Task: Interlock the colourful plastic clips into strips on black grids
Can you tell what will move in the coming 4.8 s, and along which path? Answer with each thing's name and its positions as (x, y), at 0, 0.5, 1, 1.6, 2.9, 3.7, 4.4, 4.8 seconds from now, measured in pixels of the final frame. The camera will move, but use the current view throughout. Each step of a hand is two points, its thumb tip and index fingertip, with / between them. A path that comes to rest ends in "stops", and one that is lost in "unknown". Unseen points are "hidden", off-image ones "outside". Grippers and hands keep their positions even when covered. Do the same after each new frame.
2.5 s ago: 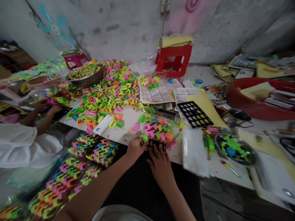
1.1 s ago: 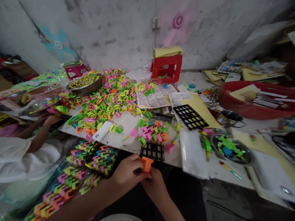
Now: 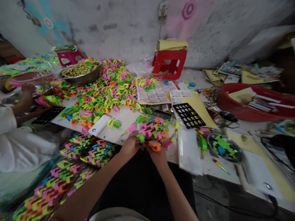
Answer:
black plastic grid holding clips: (148, 144) hidden hidden (158, 144) (153, 147) (147, 145) (149, 147) (151, 147)
orange plastic clip: (155, 146) (148, 141) (143, 140) (147, 137) stops
pink plastic clip: (168, 145) (168, 145) (168, 145) (168, 145) (173, 152) (155, 142) (153, 140) (152, 139)
pink plastic clip with yellow stem: (132, 128) (132, 128) (132, 128) (132, 128) (123, 126) (149, 134) (154, 134) (153, 166)
left hand: (140, 146)/(141, 142) (150, 143)/(149, 132) (144, 140)/(148, 130) (149, 137)/(148, 129) (130, 136)/(130, 136) (157, 146)/(150, 133) (157, 140)/(151, 133) (144, 172)/(149, 167)
right hand: (145, 144)/(146, 143) (147, 144)/(145, 145) (146, 143)/(143, 144) (146, 144)/(146, 143) (161, 148)/(160, 147) (150, 144)/(148, 141) (151, 144)/(148, 143) (151, 186)/(147, 176)

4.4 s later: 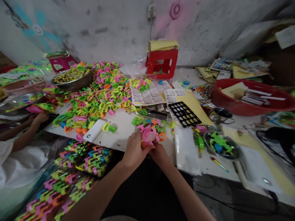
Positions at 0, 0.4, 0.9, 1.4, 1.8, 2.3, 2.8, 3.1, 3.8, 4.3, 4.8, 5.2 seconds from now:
pink plastic clip with yellow stem: (148, 136) (148, 171) (125, 132) (114, 130) (115, 129) (137, 142) (146, 138) (149, 135) (150, 131) (113, 132) (123, 134) (168, 168)
yellow plastic clip: hidden hidden hidden hidden (126, 142) (166, 151) (156, 148) (153, 145) stops
left hand: (151, 143)/(146, 136) (139, 178)/(144, 172) (124, 143)/(125, 135) (118, 136)/(118, 140) (131, 143)/(129, 139) (141, 151)/(141, 139) (152, 151)/(147, 137) (152, 145)/(147, 136) (155, 142)/(147, 136) (116, 139)/(113, 140) (125, 145)/(128, 143) (147, 179)/(155, 165)
right hand: (147, 146)/(144, 146) (147, 193)/(143, 182) (141, 115)/(148, 116) (135, 110)/(142, 112) (137, 154)/(140, 147) (154, 149)/(154, 147) (150, 149)/(149, 145) (150, 149)/(148, 147) (151, 146)/(148, 146) (171, 147)/(168, 144) (159, 147)/(158, 148) (151, 174)/(151, 172)

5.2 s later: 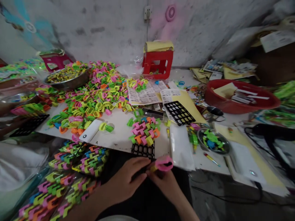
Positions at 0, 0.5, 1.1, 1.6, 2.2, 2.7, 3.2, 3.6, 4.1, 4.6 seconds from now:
pink plastic clip with yellow stem: (164, 163) (165, 147) (151, 142) stops
green plastic clip: (109, 128) (109, 128) (109, 128) (110, 128) (119, 148) (124, 159) (126, 163) (122, 158) (121, 144) (125, 149)
left hand: (144, 175)/(151, 161) (152, 151)/(155, 136) (159, 141)/(154, 130) (107, 129)/(112, 125) (114, 145)/(116, 138) (126, 164)/(126, 151) (129, 161)/(128, 156) (129, 165)/(129, 157) (132, 146)/(129, 145) (132, 148)/(130, 146)
right hand: (147, 170)/(148, 168) (153, 147)/(152, 147) (164, 137)/(163, 136) (166, 140)/(165, 142) (140, 156)/(139, 154) (142, 163)/(138, 159) (135, 169)/(137, 165) (132, 166)/(130, 163) (142, 164)/(140, 154) (142, 165)/(139, 156)

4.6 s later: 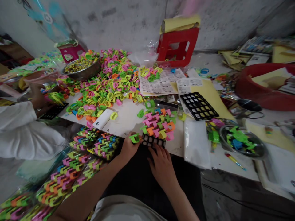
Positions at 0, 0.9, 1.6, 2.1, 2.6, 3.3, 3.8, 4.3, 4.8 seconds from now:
black plastic grid holding clips: (153, 141) (156, 143) (154, 142) (169, 143) (165, 143) (159, 142) (159, 141) (158, 141) (156, 142)
green plastic clip: (135, 139) (143, 137) (141, 136) (154, 133) stops
green plastic clip: hidden hidden hidden hidden hidden (143, 146) (174, 151) (169, 150) (165, 142)
yellow plastic clip with stem: hidden hidden hidden hidden hidden (134, 171) (137, 163) (139, 156) (140, 158)
left hand: (142, 139)/(140, 137) (145, 139)/(143, 136) (143, 138)/(143, 131) (142, 106)/(144, 99) (135, 114)/(139, 112) (147, 161)/(147, 157) (142, 142)/(144, 139) (148, 140)/(148, 139) (139, 140)/(140, 149)
right hand: (152, 157)/(149, 147) (150, 155)/(149, 147) (154, 152)/(152, 147) (166, 155)/(165, 150) unknown

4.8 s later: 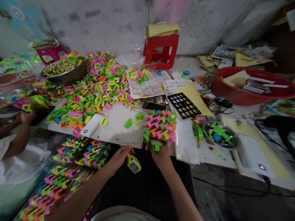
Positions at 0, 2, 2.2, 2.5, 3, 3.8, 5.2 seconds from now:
black plastic grid holding clips: (148, 144) (156, 146) (156, 146) (154, 146) (155, 147) (155, 149) hidden
green plastic clip: (156, 145) (151, 141) stops
yellow plastic clip with stem: (134, 164) (150, 187) (166, 205) (172, 155) (167, 153) (160, 145) (154, 140)
left hand: (131, 145)/(133, 153) (133, 146)/(146, 146) unknown
right hand: (150, 144)/(148, 143) (152, 166)/(152, 149) (150, 178)/(145, 165) (158, 147)/(159, 146) (157, 148)/(157, 146) (156, 147)/(152, 143) (154, 145)/(149, 145)

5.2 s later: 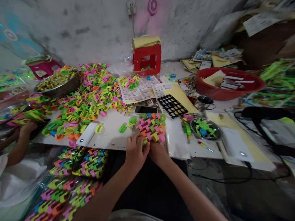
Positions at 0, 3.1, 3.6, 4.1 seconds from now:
left hand: (146, 143)/(145, 139) (110, 119)/(110, 119) unknown

